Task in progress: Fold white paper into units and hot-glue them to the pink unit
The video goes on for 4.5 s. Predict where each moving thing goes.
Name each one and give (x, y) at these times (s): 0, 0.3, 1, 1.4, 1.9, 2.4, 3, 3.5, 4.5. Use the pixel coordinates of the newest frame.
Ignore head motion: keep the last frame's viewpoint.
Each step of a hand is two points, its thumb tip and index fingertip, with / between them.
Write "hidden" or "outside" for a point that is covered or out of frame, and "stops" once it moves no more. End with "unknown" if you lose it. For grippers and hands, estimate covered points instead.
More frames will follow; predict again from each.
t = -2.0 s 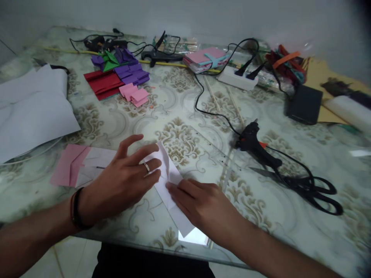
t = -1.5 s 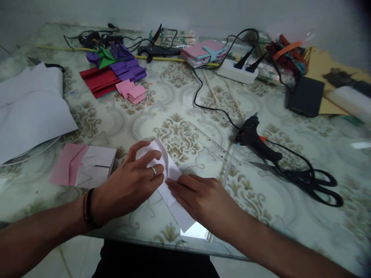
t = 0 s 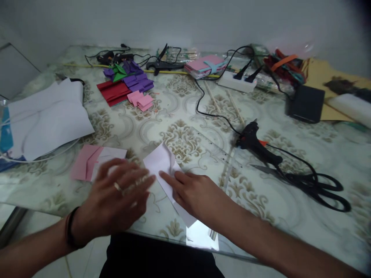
folded white paper unit: (168, 179) (168, 176) (167, 182) (165, 183) (171, 189) (171, 195) (172, 196) (171, 201) (172, 203)
left hand: (143, 187)/(154, 179) (153, 158)/(146, 166) (153, 168)/(145, 172) (147, 169)/(142, 176) (150, 168)/(146, 172) (153, 169)/(152, 168) (145, 176)/(156, 170) (161, 187)/(158, 173) (155, 211)/(163, 200)
right hand: (175, 188)/(160, 172) (174, 188)/(157, 171) (165, 190)/(152, 165) (166, 190)/(152, 165) (182, 163)/(186, 153) (182, 168)/(180, 164) (191, 182)/(180, 168) (188, 201)/(175, 185) (193, 211)/(177, 190)

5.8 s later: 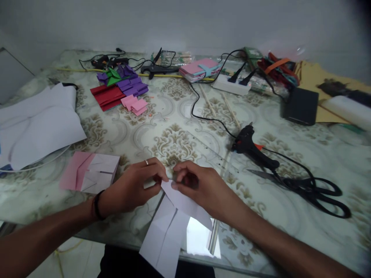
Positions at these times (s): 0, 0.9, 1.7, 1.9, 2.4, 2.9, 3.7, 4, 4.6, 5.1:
folded white paper unit: (170, 219) (174, 198) (165, 198) (165, 201) (160, 200) (155, 184) (172, 188) (168, 189) (166, 189) (166, 194)
left hand: (159, 181)/(167, 183) (164, 184)/(162, 187) (168, 185)/(167, 176) (164, 188)/(168, 179) (159, 190)/(169, 181) (143, 170)/(160, 159) (166, 166)/(160, 165) (166, 171)/(163, 164) (168, 175)/(162, 167) (167, 173)/(160, 174)
right hand: (173, 184)/(172, 173) (184, 183)/(167, 185) (182, 211)/(174, 167) (177, 214)/(171, 168) (174, 216)/(168, 169) (202, 162)/(174, 159) (181, 171)/(185, 174) (176, 172)/(178, 164) (176, 173)/(178, 167) (176, 178)/(187, 185)

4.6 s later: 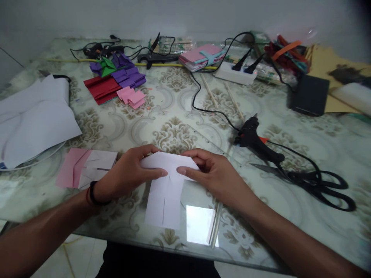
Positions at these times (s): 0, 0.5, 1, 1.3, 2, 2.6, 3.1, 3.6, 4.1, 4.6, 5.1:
folded white paper unit: (166, 185) (166, 191) (167, 191) (166, 196) (172, 188) (169, 182) (168, 198) (166, 201) (157, 181) stops
left hand: (167, 171)/(161, 163) (166, 169)/(159, 169) (167, 165)/(161, 171) (168, 164)/(156, 176) (161, 159)/(153, 172) (162, 164)/(153, 168) (164, 179)/(159, 181) (163, 181)/(168, 170) (158, 166)/(168, 154) (148, 182)/(166, 175) (151, 198)/(163, 176)
right hand: (176, 169)/(177, 162) (176, 174)/(187, 181) (175, 170)/(189, 180) (179, 164)/(181, 175) (187, 159)/(186, 171) (186, 154)/(186, 166) (172, 177)/(174, 177) (172, 181)/(181, 189) (180, 174)/(166, 161) (180, 192)/(170, 179) (177, 194)/(167, 178)

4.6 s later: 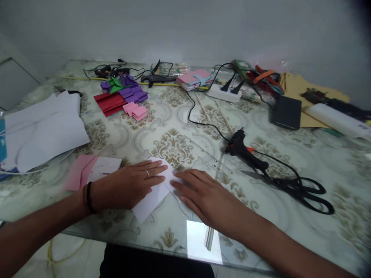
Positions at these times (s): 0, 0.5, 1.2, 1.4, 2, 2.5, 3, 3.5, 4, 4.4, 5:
folded white paper unit: (156, 188) (158, 188) (160, 188) (164, 187) (167, 182) (168, 182) (168, 183) (165, 183) (165, 182) (165, 182) (163, 205)
left hand: (151, 186)/(166, 180) (152, 201)/(164, 180) (156, 215)/(164, 181) (163, 216)/(166, 182) (163, 213)/(167, 189) (163, 214)/(165, 189) (164, 214)/(165, 191) (162, 215)/(174, 182) (162, 215)/(176, 186) (168, 222)/(176, 184) (156, 187)/(162, 172)
right hand: (179, 195)/(170, 184) (176, 197)/(168, 183) (200, 215)/(186, 199) (191, 200)/(181, 184) (178, 181)/(170, 166) (175, 174)/(167, 162) (168, 169)/(156, 155) (186, 186)/(174, 175) (193, 206)/(182, 190) (200, 203)/(186, 198) (175, 187)/(169, 171)

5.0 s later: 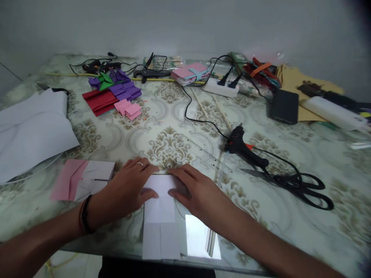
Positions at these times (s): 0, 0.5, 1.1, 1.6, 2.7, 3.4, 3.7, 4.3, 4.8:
folded white paper unit: (161, 211) (177, 214) (164, 213) (176, 214) (172, 220) (174, 220) (175, 218) (170, 204) (172, 199)
left hand: (153, 191)/(158, 175) (167, 190)/(148, 198) (165, 182)/(141, 193) (168, 192)/(152, 198) (166, 191)/(145, 199) (167, 191)/(154, 203) (167, 191)/(157, 203) (166, 181)/(154, 196) (168, 181)/(152, 191)
right hand: (173, 190)/(166, 174) (171, 181)/(170, 188) (179, 178)/(180, 187) (172, 184)/(173, 189) (176, 193)/(178, 193) (173, 190)/(175, 195) (173, 186)/(175, 192) (187, 181)/(192, 181) (176, 180)/(178, 179)

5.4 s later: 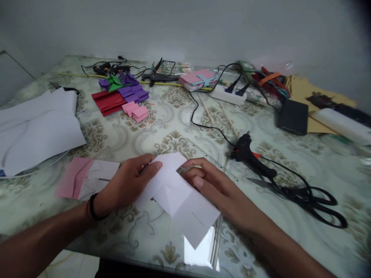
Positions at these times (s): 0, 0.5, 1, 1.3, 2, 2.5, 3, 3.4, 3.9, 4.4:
folded white paper unit: (175, 192) (169, 181) (169, 173) (173, 172) (173, 179) (175, 182) (177, 186) (187, 191) (182, 192) (179, 187)
left hand: (160, 163)/(149, 177) (161, 162)/(160, 158) (157, 160)/(163, 159) (161, 167)/(163, 158) (161, 178)/(171, 171) (166, 179)/(170, 181) (165, 183)/(171, 157) (160, 194)/(184, 176) (164, 188)/(170, 159) (168, 186)/(169, 171)
right hand: (189, 178)/(182, 172) (191, 179)/(182, 167) (189, 184)/(181, 165) (193, 181)/(189, 153) (189, 179)/(183, 174) (187, 179)/(182, 175) (190, 182)/(184, 177) (191, 187)/(184, 182) (189, 186)/(188, 176) (192, 181)/(191, 176)

